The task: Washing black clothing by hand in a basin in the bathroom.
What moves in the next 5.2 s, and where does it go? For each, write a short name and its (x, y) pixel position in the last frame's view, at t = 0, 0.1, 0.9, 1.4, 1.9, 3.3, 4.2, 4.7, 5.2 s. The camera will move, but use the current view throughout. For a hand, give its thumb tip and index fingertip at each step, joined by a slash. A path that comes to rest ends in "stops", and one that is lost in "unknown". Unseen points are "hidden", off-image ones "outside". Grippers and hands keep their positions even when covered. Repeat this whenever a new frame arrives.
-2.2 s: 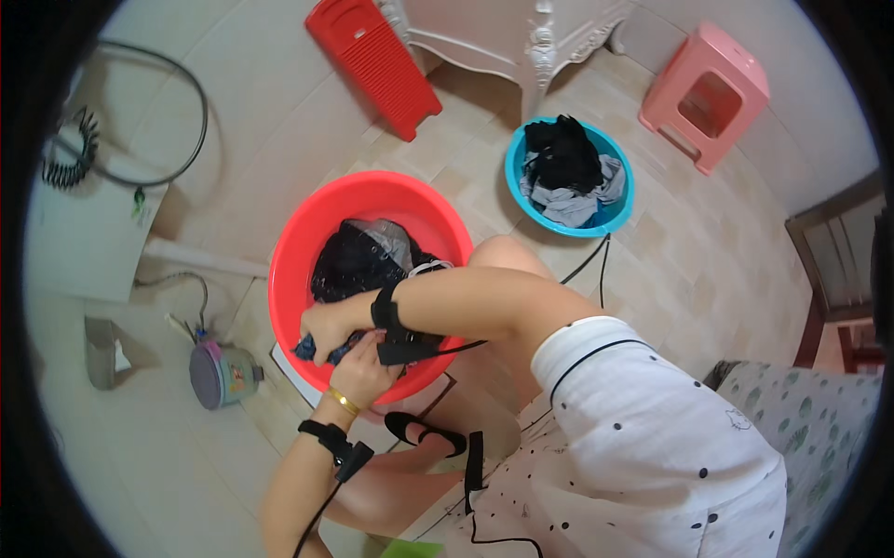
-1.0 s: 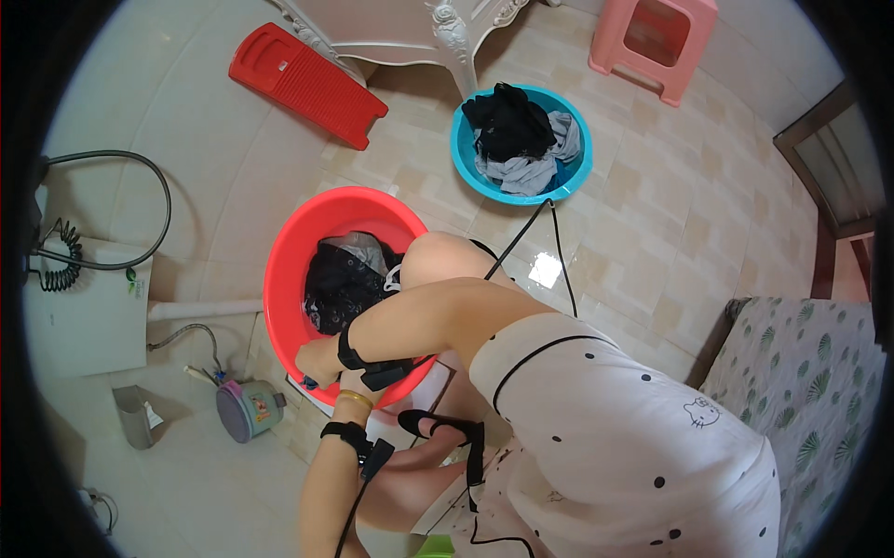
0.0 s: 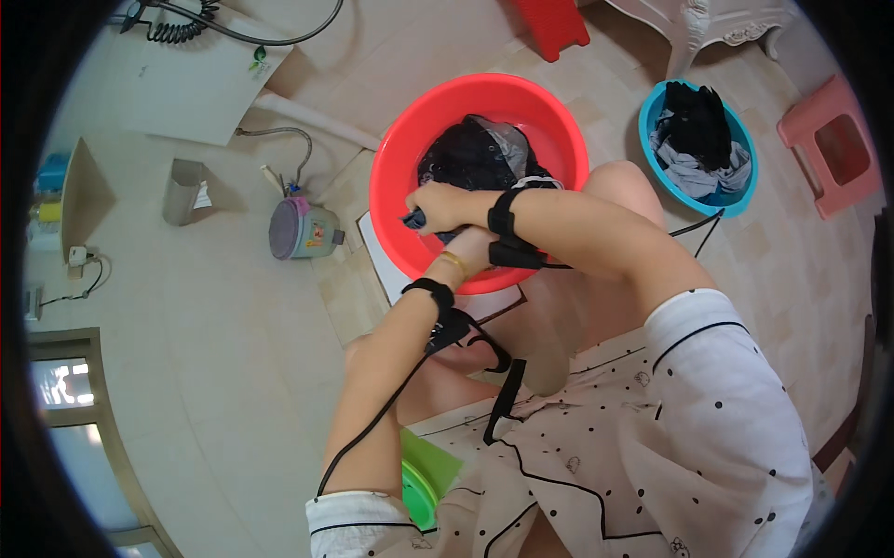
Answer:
dark blue patterned garment: (423, 222) (419, 209) (730, 173) (730, 173) (730, 173) (730, 173) (730, 173) hidden hidden
black garment with white print: (535, 181) (535, 181) (535, 181) (535, 181) (558, 214) (480, 184) (438, 215) (449, 195) (489, 222)
left hand: (501, 255)/(517, 240) (488, 250)/(496, 237) (405, 206)/(403, 194) (382, 200)/(385, 191) (361, 220)/(372, 209) (432, 207)/(420, 199) (349, 224)/(347, 211) (359, 219)/(362, 208) (467, 249)/(445, 221)
right hand: (424, 234)/(417, 214) (417, 215)/(414, 195) (674, 54)/(681, 39) (513, 192)/(519, 190) (565, 223)/(571, 220) (463, 144)/(468, 144) (472, 140)/(456, 142) (422, 125)/(446, 126) (491, 201)/(472, 175)

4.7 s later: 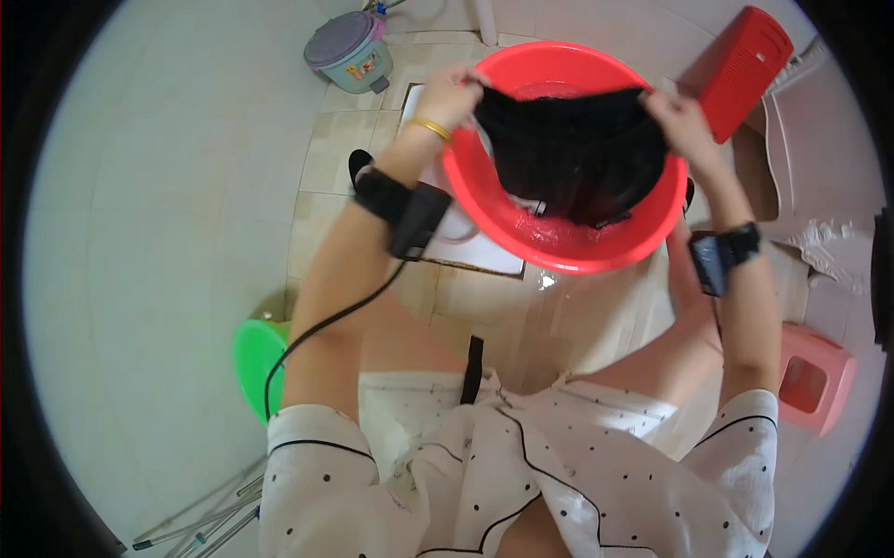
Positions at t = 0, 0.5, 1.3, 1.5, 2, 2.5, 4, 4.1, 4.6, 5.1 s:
black garment with white print: (573, 151) (541, 182) (536, 197) (537, 215) (604, 171) (544, 190) (579, 166) (597, 154) (551, 195) (537, 215)
left hand: (479, 92)/(489, 85) (508, 194)/(505, 153) (524, 191)/(513, 148) (513, 209)/(510, 182) (548, 143)/(541, 104) (503, 179)/(512, 164) (530, 155)/(522, 119) (530, 141)/(521, 93) (518, 196)/(520, 154) (525, 204)/(521, 176)
right hand: (642, 93)/(641, 107) (563, 174)/(565, 139) (552, 180)/(554, 153) (563, 218)/(569, 204) (691, 183)/(700, 159) (574, 200)/(580, 186) (648, 164)/(659, 139) (678, 161)/(691, 133) (583, 207)/(582, 185) (551, 217)/(543, 198)

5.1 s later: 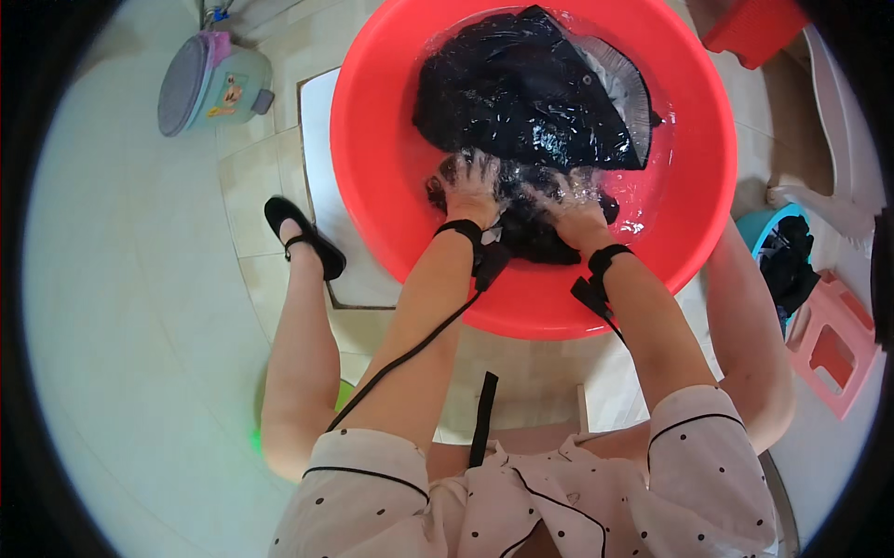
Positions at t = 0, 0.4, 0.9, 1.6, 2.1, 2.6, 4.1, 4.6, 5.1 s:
black garment with white print: (525, 213) (536, 210) (529, 229) (589, 188) (566, 225) (655, 179) (531, 269) (521, 219) (521, 246)
left hand: (506, 200)/(492, 157) (505, 186)/(473, 153) (488, 206)/(479, 188) (540, 299)/(536, 219) (588, 360)/(582, 313) (462, 278)/(530, 272) (494, 355)/(553, 336) (560, 307)/(523, 260) (530, 288)/(536, 294)
right hand: (545, 214)/(530, 186) (573, 196)/(590, 175) (571, 206)/(558, 191) (729, 274)/(699, 227) (531, 339)/(590, 248) (627, 514)/(686, 503) (625, 259)/(578, 227) (518, 235)/(543, 187) (582, 257)/(542, 227)

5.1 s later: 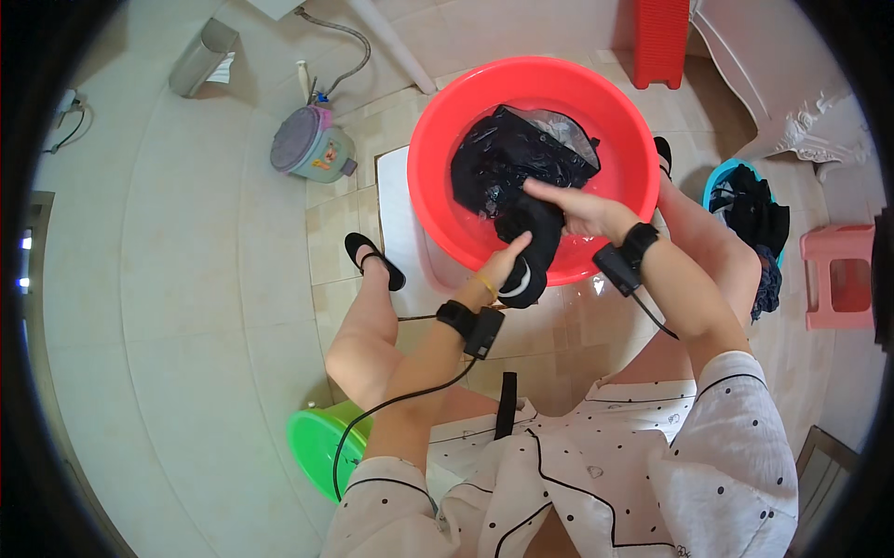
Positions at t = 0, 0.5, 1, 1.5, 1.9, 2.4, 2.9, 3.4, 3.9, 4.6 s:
black garment with white print: (531, 244) (547, 232) (519, 220) (517, 217) (506, 234) (514, 232) (668, 102) (746, 203) stops
black garment with gray lining: (517, 152) (517, 152) (517, 152) (517, 152) (517, 152) (517, 152) (517, 152) (517, 152) (517, 152) (519, 180)
left hand: (527, 230)/(538, 250) (534, 246)/(562, 233) (452, 235)/(570, 228) (557, 233)/(555, 219) (540, 269)/(520, 245) (513, 230)/(535, 235) (466, 227)/(487, 230) (475, 228)/(491, 227) (498, 240)/(511, 243) (516, 255)/(510, 243)
right hand: (538, 179)/(528, 195) (614, 173)/(555, 168) (557, 141)/(537, 143) (506, 172)/(516, 147) (501, 219)/(514, 195) (531, 187)/(547, 178) (706, 70)/(724, 66) (775, 170)/(780, 156) (620, 173)/(626, 170) (547, 236)/(557, 228)

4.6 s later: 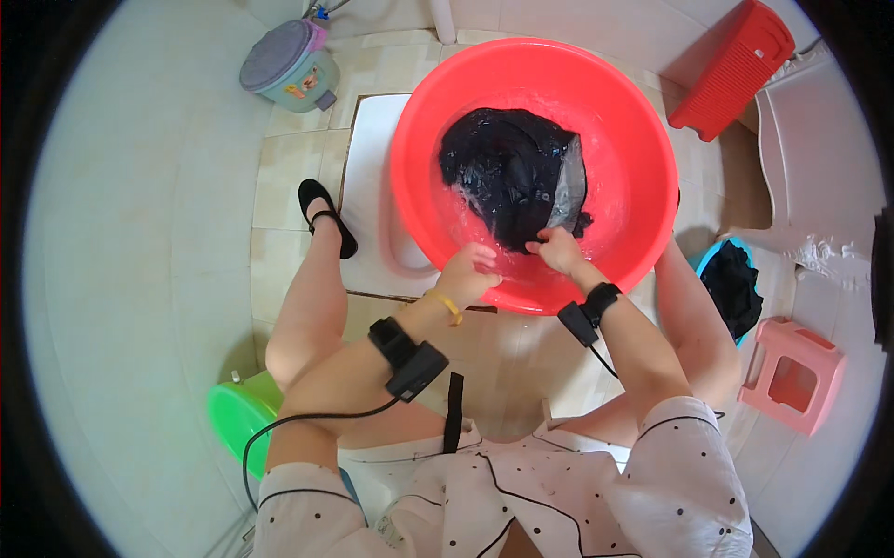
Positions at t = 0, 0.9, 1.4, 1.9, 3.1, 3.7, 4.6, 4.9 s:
black garment with gray lining: (517, 174) (518, 221) (501, 258) (452, 251) (743, 49) (535, 185) (545, 166) (570, 216)
left hand: (501, 274)/(495, 254) (477, 229)/(467, 206) (465, 220)/(459, 208) (522, 270)/(518, 233) (632, 188)/(611, 156) (500, 214)/(481, 161) (481, 226)/(479, 189) (527, 236)/(531, 211)
right hand: (531, 248)/(542, 240) (534, 277)/(553, 235) (596, 212)/(588, 213) (530, 249)/(530, 229) unknown

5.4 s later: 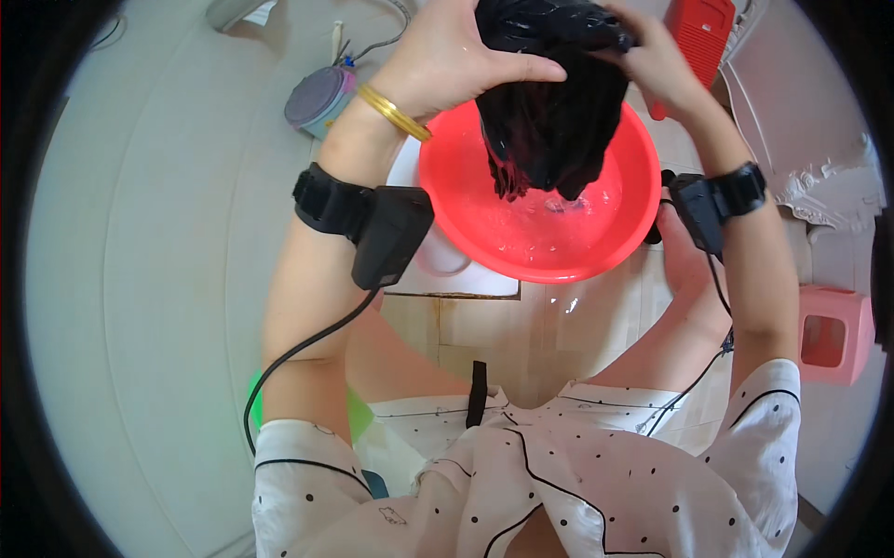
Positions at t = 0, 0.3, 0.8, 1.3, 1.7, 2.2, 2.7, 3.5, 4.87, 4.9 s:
black garment with gray lining: (552, 91) (558, 109) (538, 196) (524, 162) (517, 197) (513, 210) (523, 208) (538, 218) (526, 221) (531, 221)
left hand: (573, 60)/outside (513, 151)/(500, 128) (496, 173)/(510, 176) (491, 112)/(519, 114) (502, 212)/(521, 238) (497, 227)/(513, 229) (495, 216)/(530, 223) (510, 224)/(530, 222) (499, 213)/(501, 204) (496, 211)/(494, 201)
right hand: (594, 47)/(583, 12) (584, 63)/(572, 41) (577, 191)/(577, 210) (579, 166)/(544, 177) (544, 222)/(553, 214) (484, 235)/(499, 232) (516, 226)/(523, 223) (534, 226)/(552, 221) (554, 211)/(564, 205) (556, 214)/(569, 204)

